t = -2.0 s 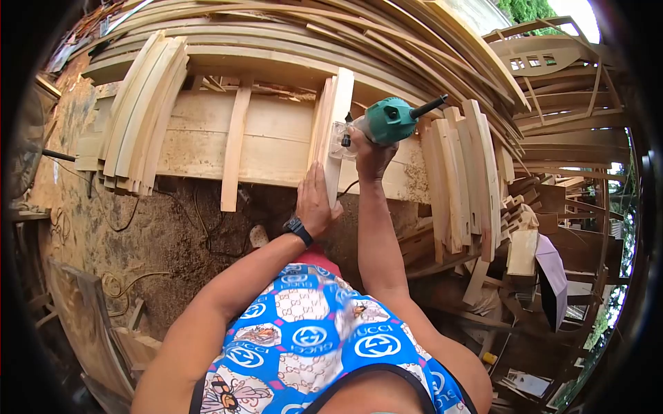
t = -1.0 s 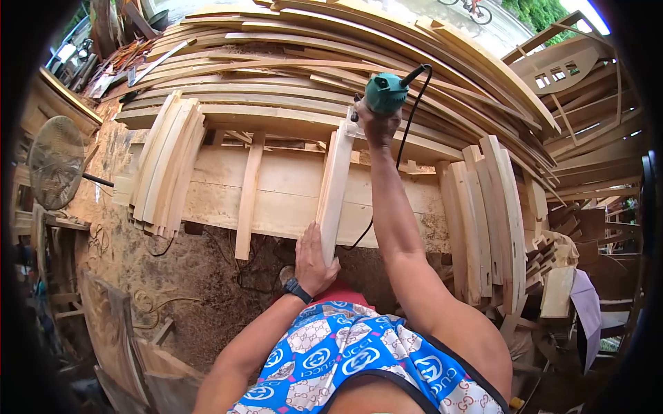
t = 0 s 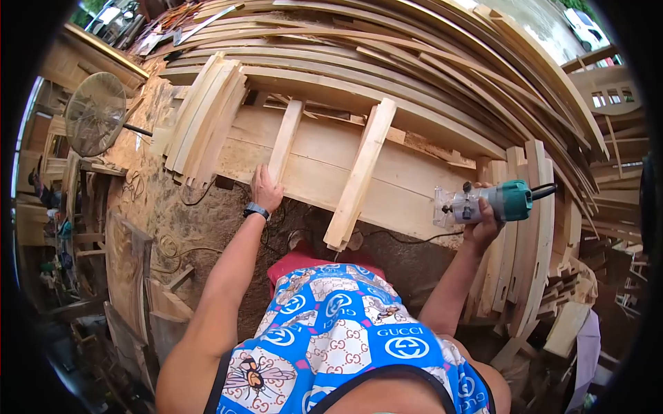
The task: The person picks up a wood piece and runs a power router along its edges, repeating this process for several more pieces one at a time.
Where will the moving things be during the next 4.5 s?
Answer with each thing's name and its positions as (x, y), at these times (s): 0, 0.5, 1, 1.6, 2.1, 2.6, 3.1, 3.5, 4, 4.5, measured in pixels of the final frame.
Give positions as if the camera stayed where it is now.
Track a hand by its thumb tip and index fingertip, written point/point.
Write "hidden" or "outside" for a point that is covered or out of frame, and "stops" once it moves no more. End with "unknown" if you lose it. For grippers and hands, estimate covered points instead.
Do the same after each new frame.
teal handheld power router: (492, 204) (419, 229) (437, 264) (370, 254) (365, 253) (381, 216) (383, 189) (388, 160) (403, 105) (413, 75)
left hand: (280, 182)/(265, 161) (383, 171)/(367, 128) (374, 172)/(359, 128) (384, 149)/(373, 120) (384, 150)/(373, 120) (382, 145)/(371, 118) (352, 235)/(343, 189) (354, 229)/(342, 184) stops
right hand: (480, 198)/(496, 181) (392, 227)/(418, 208) (409, 258)/(435, 242) (339, 251)/(367, 235) (338, 247)/(360, 232) (348, 214)/(368, 203) (353, 188)/(373, 178) (360, 161)/(378, 149) (377, 108)/(390, 100) (388, 75)/(403, 70)

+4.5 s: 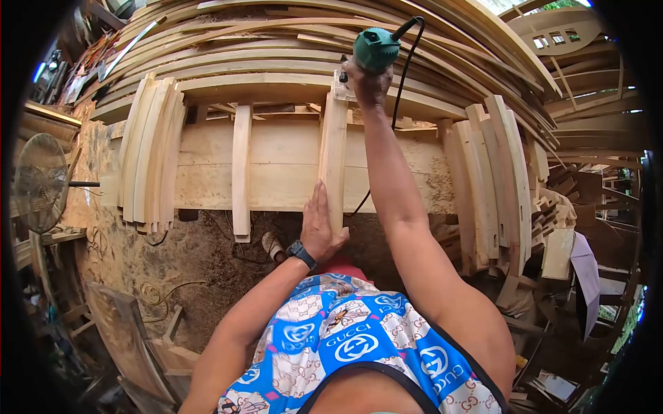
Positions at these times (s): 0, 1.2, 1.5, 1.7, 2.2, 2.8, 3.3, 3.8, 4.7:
teal handheld power router: (372, 54) (428, 206) (392, 228) (384, 234) (373, 238) (371, 213) (371, 180) (367, 159) (370, 98)
pale wooden slat: (337, 160) (334, 155) (333, 157) (335, 158) (336, 164) (336, 153) (336, 155) (334, 160) (336, 146)
left hand: (345, 226)/(322, 183) (336, 142)/(342, 144) (328, 135)/(351, 130) (336, 129)/(332, 102) (333, 137)/(325, 114) (331, 140)/(325, 115) (321, 174)/(324, 152) (342, 228)/(318, 184) (341, 210)/(320, 168)
right hand: (346, 58)/(360, 51) (399, 211)/(423, 186) (360, 235)/(384, 209) (352, 240)/(374, 215) (338, 241)/(356, 221) (337, 220)/(358, 196) (336, 189)/(356, 172) (335, 167)/(351, 154) (338, 107)/(351, 94)

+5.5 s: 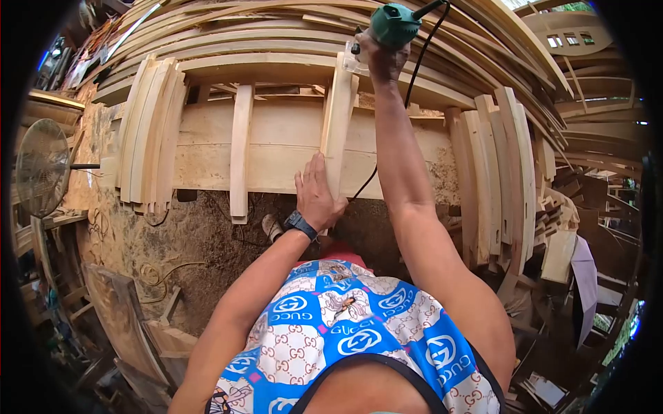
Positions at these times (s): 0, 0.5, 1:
teal handheld power router: (390, 29) (397, 148) (369, 176)
left hand: (340, 194)/(320, 152) (342, 210)/(314, 167) (340, 211)/(314, 172)
right hand: (361, 32)/(378, 25) (361, 154)/(386, 134) (333, 180)/(356, 163)

